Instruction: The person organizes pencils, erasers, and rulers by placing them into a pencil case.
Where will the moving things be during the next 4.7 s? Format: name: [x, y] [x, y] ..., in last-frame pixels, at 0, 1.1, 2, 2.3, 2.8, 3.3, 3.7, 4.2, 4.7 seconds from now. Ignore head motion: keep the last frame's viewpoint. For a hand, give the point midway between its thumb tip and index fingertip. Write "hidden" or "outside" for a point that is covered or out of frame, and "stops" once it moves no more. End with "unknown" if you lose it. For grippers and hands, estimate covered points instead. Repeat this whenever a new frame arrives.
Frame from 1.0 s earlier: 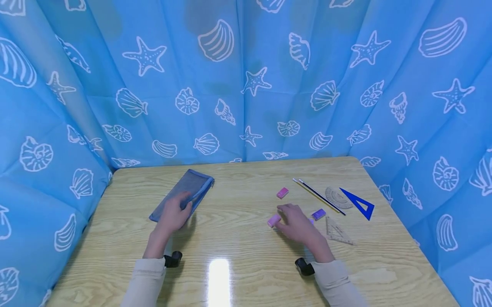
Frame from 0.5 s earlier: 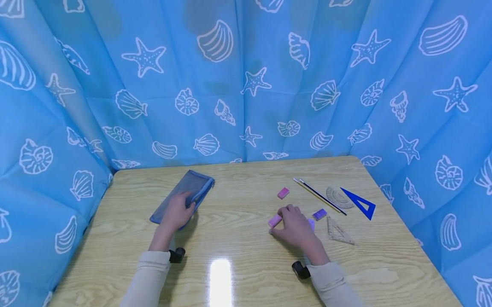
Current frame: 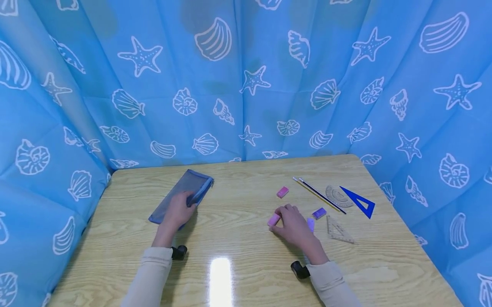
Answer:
blue mesh pencil case: [183, 195] [193, 201] [198, 204] [200, 203] [201, 203] [202, 204] stops
light pink eraser: [274, 220] [270, 220] [264, 218] [261, 216] [259, 213] [250, 206] [240, 201] [229, 197] [220, 195]
right hand: [276, 218] [272, 220] [266, 217] [263, 216] [262, 213] [253, 205] [244, 201] [233, 196] [224, 194]

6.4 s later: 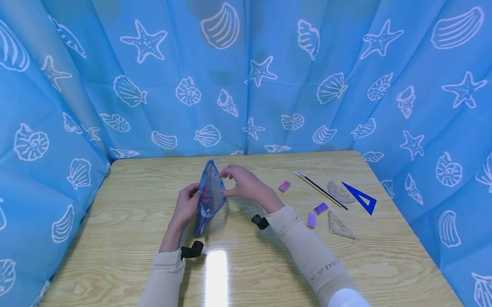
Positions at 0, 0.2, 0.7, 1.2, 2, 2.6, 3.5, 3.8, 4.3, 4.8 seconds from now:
right hand: [225, 184] [228, 185] [239, 184] [263, 183] [286, 184] [288, 186] [286, 189] [287, 189] [288, 184] [285, 185]

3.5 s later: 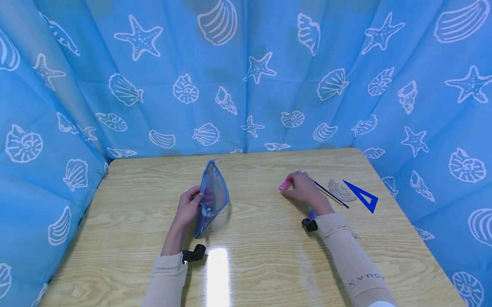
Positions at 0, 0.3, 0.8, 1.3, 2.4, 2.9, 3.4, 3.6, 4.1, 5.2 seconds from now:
bright pink eraser: [284, 185] [286, 185] [287, 182] [284, 182] [269, 185] [261, 186] [253, 185] [250, 185] [241, 184] [227, 185]
right hand: [286, 188] [287, 187] [288, 182] [285, 183] [271, 186] [263, 186] [255, 186] [253, 185] [245, 185] [231, 186]

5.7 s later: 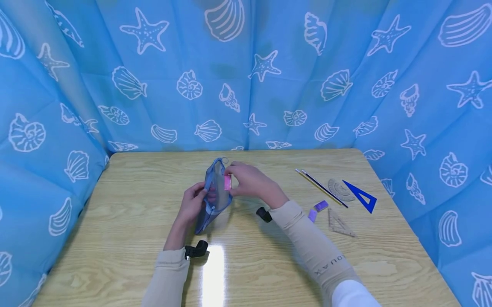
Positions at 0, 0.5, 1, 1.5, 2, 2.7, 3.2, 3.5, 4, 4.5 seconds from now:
bright pink eraser: [228, 182] [226, 183] [220, 195] stops
right hand: [232, 183] [232, 185] [231, 182] [248, 191] [275, 204] [312, 219] [314, 216] [314, 214] [311, 220] [308, 221]

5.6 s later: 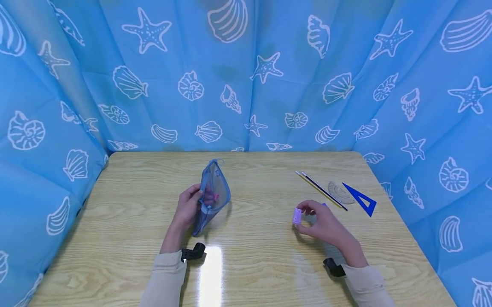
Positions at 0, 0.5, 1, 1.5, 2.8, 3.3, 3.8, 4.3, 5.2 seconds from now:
light purple eraser: [297, 217] [285, 209] [274, 203] [268, 204] [240, 185] [228, 180] [222, 178] hidden hidden
right hand: [298, 215] [287, 209] [276, 203] [271, 204] [244, 186] [233, 181] [228, 179] [224, 177] [262, 184]

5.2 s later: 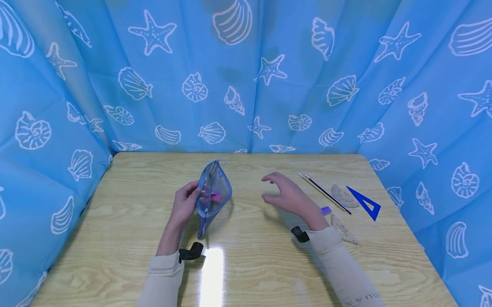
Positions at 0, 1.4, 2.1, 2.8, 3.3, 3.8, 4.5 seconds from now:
right hand: [264, 187] [315, 208] [323, 213] [327, 212] [323, 213] stops

